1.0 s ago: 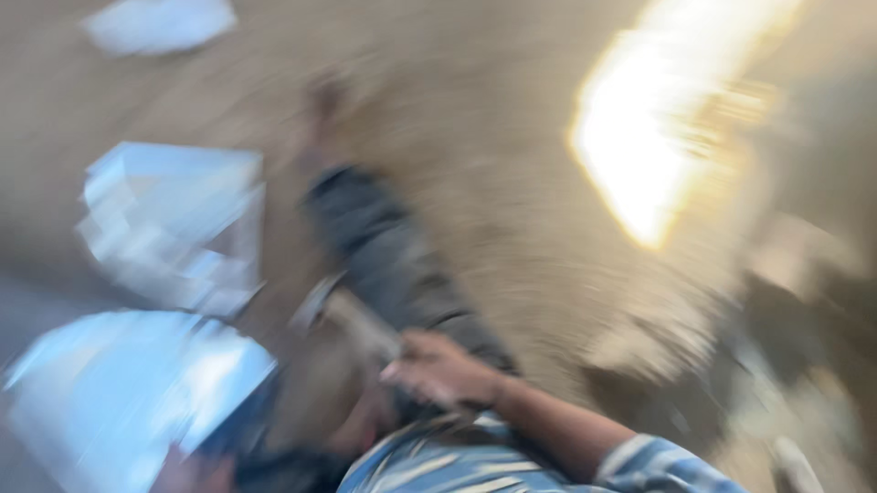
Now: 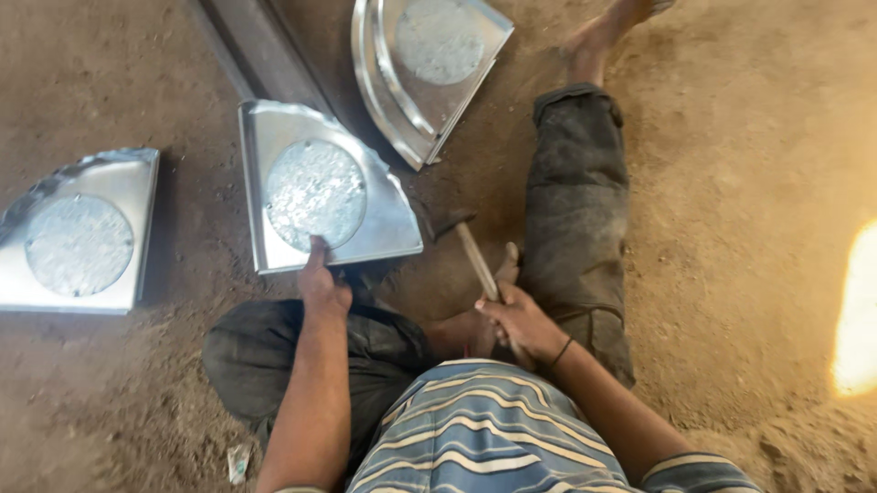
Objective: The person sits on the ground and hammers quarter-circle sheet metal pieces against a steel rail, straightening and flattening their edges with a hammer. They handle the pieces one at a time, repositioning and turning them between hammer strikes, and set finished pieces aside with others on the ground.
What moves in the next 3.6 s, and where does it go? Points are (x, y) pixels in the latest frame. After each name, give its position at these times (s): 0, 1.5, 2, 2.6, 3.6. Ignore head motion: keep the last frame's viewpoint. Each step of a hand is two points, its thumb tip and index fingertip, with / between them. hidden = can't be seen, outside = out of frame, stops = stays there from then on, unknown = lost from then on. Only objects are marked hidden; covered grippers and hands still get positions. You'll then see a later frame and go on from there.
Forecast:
quarter-circle sheet metal piece: (319, 193) (138, 236) (7, 271) (103, 229) (103, 229)
hammer with wooden handle: (478, 264) (473, 271) (474, 270) (474, 288) (468, 286)
quarter-circle sheet metal piece: (438, 48) (438, 48) (438, 48) (438, 48) (473, 88)
left hand: (316, 232)/(324, 229) (163, 287)/(175, 278) (20, 270)/(53, 242) (356, 196)/(336, 183) (392, 216)/(350, 193)
right hand: (479, 304)/(485, 306) (464, 303)/(475, 313) (463, 301)/(477, 310) (472, 240)/(475, 230) (499, 106)/(495, 109)

